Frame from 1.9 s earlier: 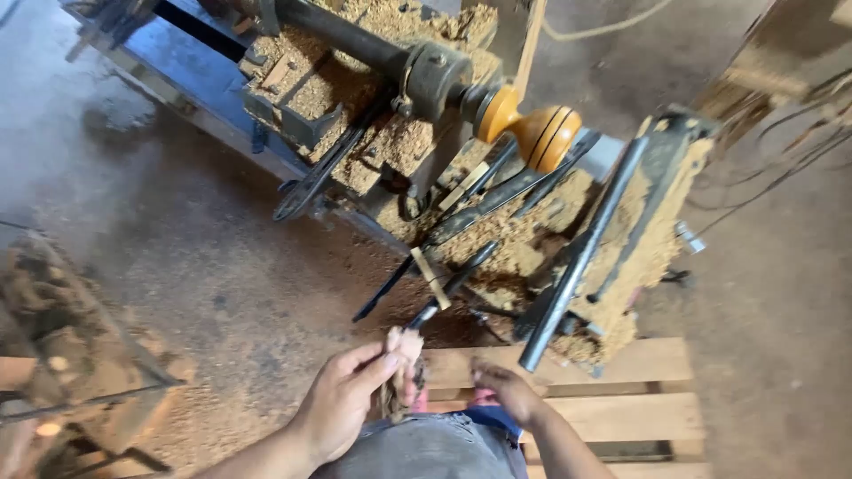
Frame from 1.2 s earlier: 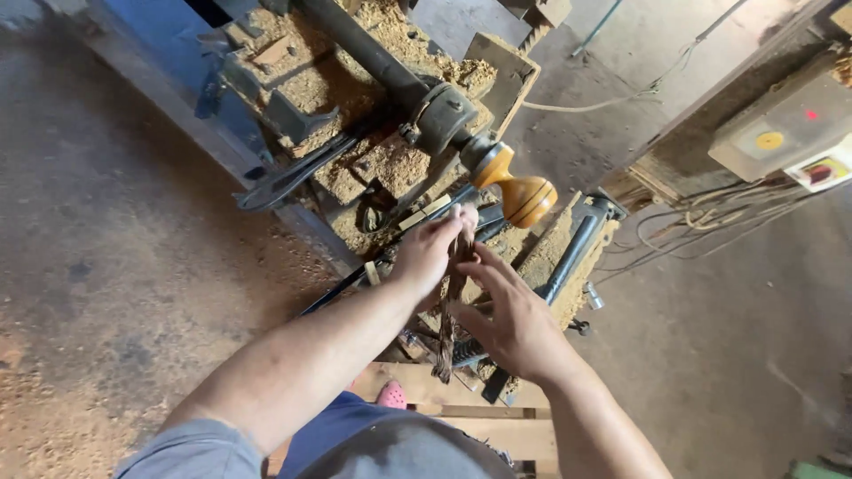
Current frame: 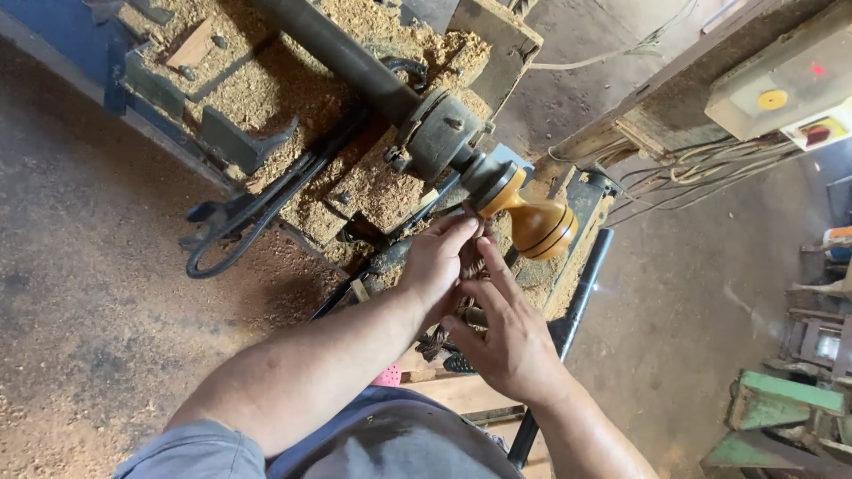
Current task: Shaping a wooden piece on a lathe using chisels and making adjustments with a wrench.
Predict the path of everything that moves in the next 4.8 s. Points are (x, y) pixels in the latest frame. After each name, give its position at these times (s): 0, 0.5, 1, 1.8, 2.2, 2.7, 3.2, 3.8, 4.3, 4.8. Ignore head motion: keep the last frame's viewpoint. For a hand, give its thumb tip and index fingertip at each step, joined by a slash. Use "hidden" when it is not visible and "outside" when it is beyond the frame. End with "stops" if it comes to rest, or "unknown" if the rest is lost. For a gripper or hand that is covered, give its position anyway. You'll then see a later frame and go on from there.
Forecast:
brown polishing rag: (470, 259) (470, 264) (468, 265) (485, 257) (507, 268) (500, 249) (506, 247) (517, 265) (531, 273) (528, 274)
left hand: (470, 225)/(481, 220) (473, 231)/(484, 230) (470, 231)/(482, 230) (488, 228)/(497, 225) (499, 255)/(510, 296) (493, 232)/(504, 245) (503, 229)/(513, 244) (515, 257)/(523, 255) (523, 263)/(536, 265) (527, 263)/(542, 272)
right hand: (448, 323)/(455, 295) (446, 327)/(455, 314) (445, 335)/(454, 316) (469, 322)/(475, 309) (490, 342)/(483, 324) (486, 312)/(486, 307) (490, 314)/(488, 308) (493, 304)/(495, 321) (499, 304)/(504, 325) (495, 304)/(504, 317)

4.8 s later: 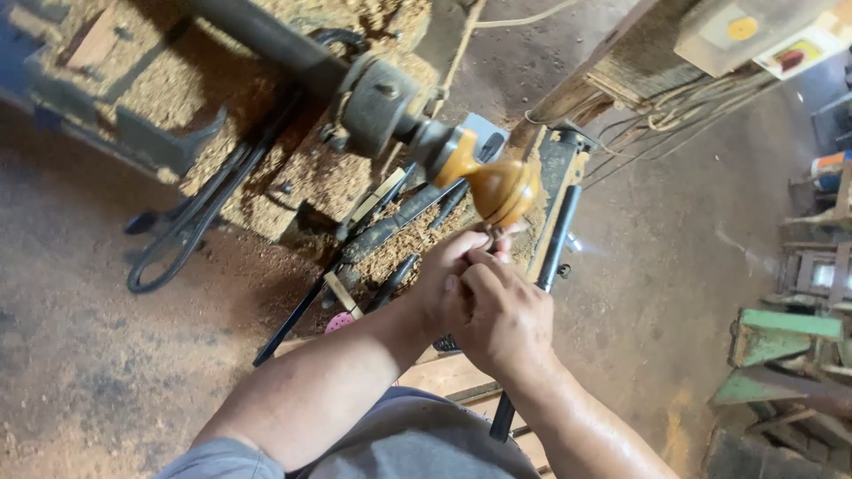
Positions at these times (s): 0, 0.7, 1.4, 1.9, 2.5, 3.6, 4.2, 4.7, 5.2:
brown polishing rag: (490, 242) (499, 241) (517, 239) (504, 236) (500, 246) (473, 231) (462, 232) (451, 228) (450, 230)
left hand: (489, 231)/(506, 238) (492, 234)/(489, 222) (514, 252)/(514, 242) (492, 259)/(498, 249) (495, 247)/(504, 243) (474, 231)/(477, 231) (463, 213)/(473, 213) (461, 213)/(472, 204) (457, 209)/(471, 210)
right hand: (457, 278)/(468, 290) (476, 294)/(485, 291) (483, 293)/(496, 295) (476, 279)/(488, 278) (471, 294)/(487, 277) (476, 312)/(471, 303) (452, 311)/(458, 300) (453, 311)/(449, 289) (452, 311)/(449, 287)

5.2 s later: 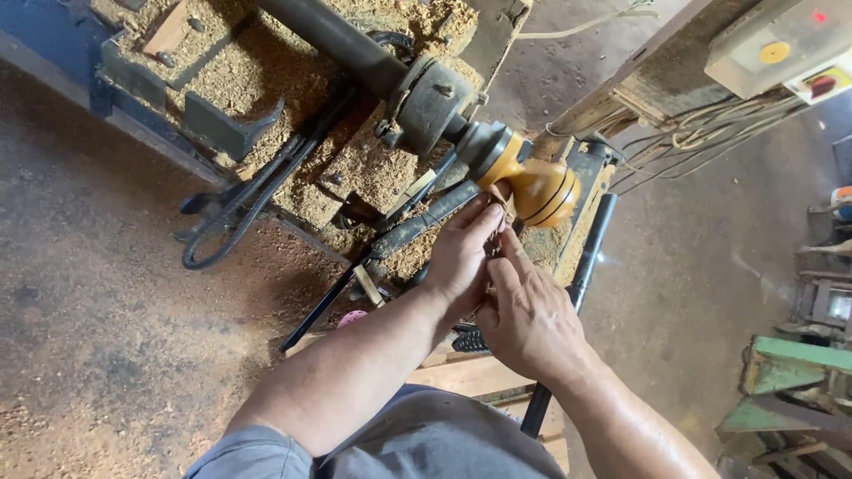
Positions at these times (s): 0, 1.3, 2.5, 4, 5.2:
brown polishing rag: (498, 224) (504, 222) (504, 215) (476, 240) (473, 240)
left hand: (509, 203)/(520, 206) (510, 198)/(519, 207) (506, 216)/(514, 220) (482, 213)/(492, 219) (486, 237)/(490, 238)
right hand: (493, 303)/(492, 279) (495, 306)/(496, 283) (494, 301)/(503, 292) (478, 320)/(475, 293) (475, 290)/(470, 254)

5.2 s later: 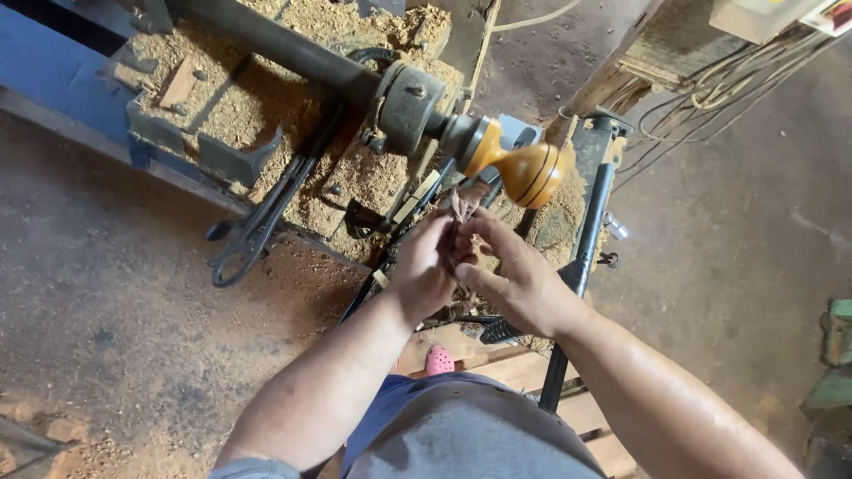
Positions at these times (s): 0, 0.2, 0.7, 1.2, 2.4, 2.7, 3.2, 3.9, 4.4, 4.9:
brown polishing rag: (461, 226) (464, 213) (473, 200) (475, 197) (438, 216) (441, 222) (458, 215) (471, 218) (468, 215) (483, 215)
left hand: (474, 222)/(480, 222) (455, 192)/(481, 203) (467, 200)/(481, 202) (474, 236)/(488, 217) (427, 225)/(449, 218) (413, 216)/(436, 209) (437, 195)/(458, 190) (452, 197)/(473, 193) (458, 200)/(476, 196) (474, 205)/(490, 202)
right hand: (464, 272)/(460, 239) (449, 269)/(452, 232) (455, 248)/(459, 219) (447, 251)/(447, 224) (430, 271)/(417, 236) (433, 242)/(436, 215) (443, 238)/(460, 187) (450, 249)/(456, 202) (451, 247)/(451, 200) (462, 249)/(453, 217)

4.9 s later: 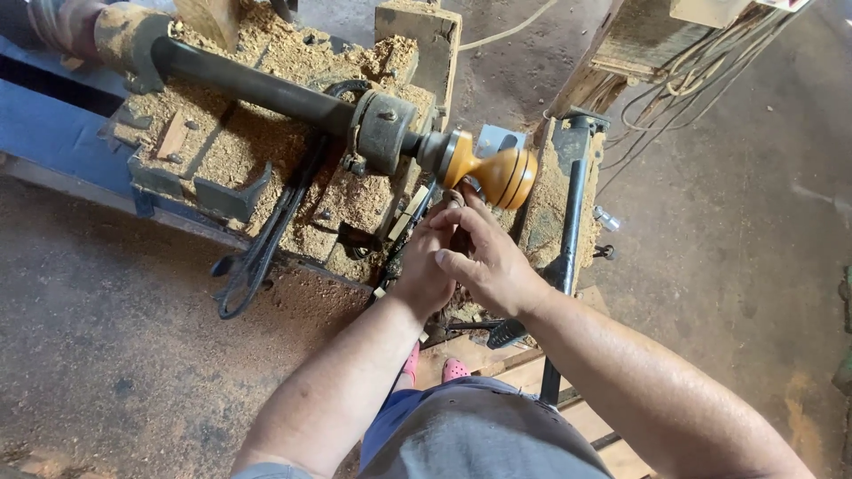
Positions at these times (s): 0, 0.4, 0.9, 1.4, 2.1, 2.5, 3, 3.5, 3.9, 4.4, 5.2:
brown polishing rag: (461, 224) (452, 218) (462, 202) (459, 202) (459, 208) (464, 202) (470, 193) (485, 215) (499, 219) (491, 219) (469, 193)
left hand: (453, 215)/(468, 211) (447, 219)/(463, 215) (454, 219)/(473, 217) (453, 222)/(474, 214) (449, 222)/(463, 206) (462, 206)/(475, 189) (467, 192)/(478, 178) (482, 205)/(491, 196) (497, 243)/(500, 237) (494, 229)/(498, 216) (466, 204)/(465, 185)
right hand: (441, 257)/(432, 228) (438, 257)/(436, 232) (434, 256)/(431, 229) (431, 265)/(426, 232) (437, 259)/(431, 234) (442, 272)/(448, 223) (449, 282)/(457, 226) (453, 265)/(464, 225) (471, 255)/(474, 230) (457, 266)/(462, 233) (446, 282)/(453, 221)

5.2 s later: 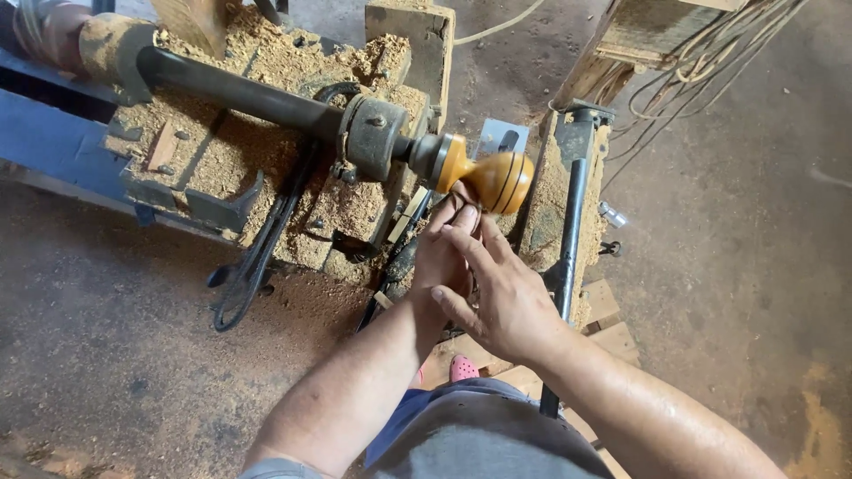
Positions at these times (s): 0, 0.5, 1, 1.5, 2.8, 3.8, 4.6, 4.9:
brown polishing rag: (465, 197) (460, 202) (453, 204) (435, 209) (460, 202) (505, 225) (495, 227) (484, 243)
left hand: (460, 209)/(461, 187) (460, 212)/(462, 196) (455, 217)/(463, 209) (441, 217)/(442, 213) (473, 213)/(462, 194) (507, 247)/(518, 223) (498, 239)/(511, 225) (483, 236)/(499, 225)
right hand: (439, 293)/(446, 228) (445, 293)/(439, 258) (442, 295)/(437, 265) (434, 294)/(422, 263) (449, 285)/(445, 251) (466, 279)/(455, 269) (482, 278)/(494, 268) (492, 259)/(505, 261)

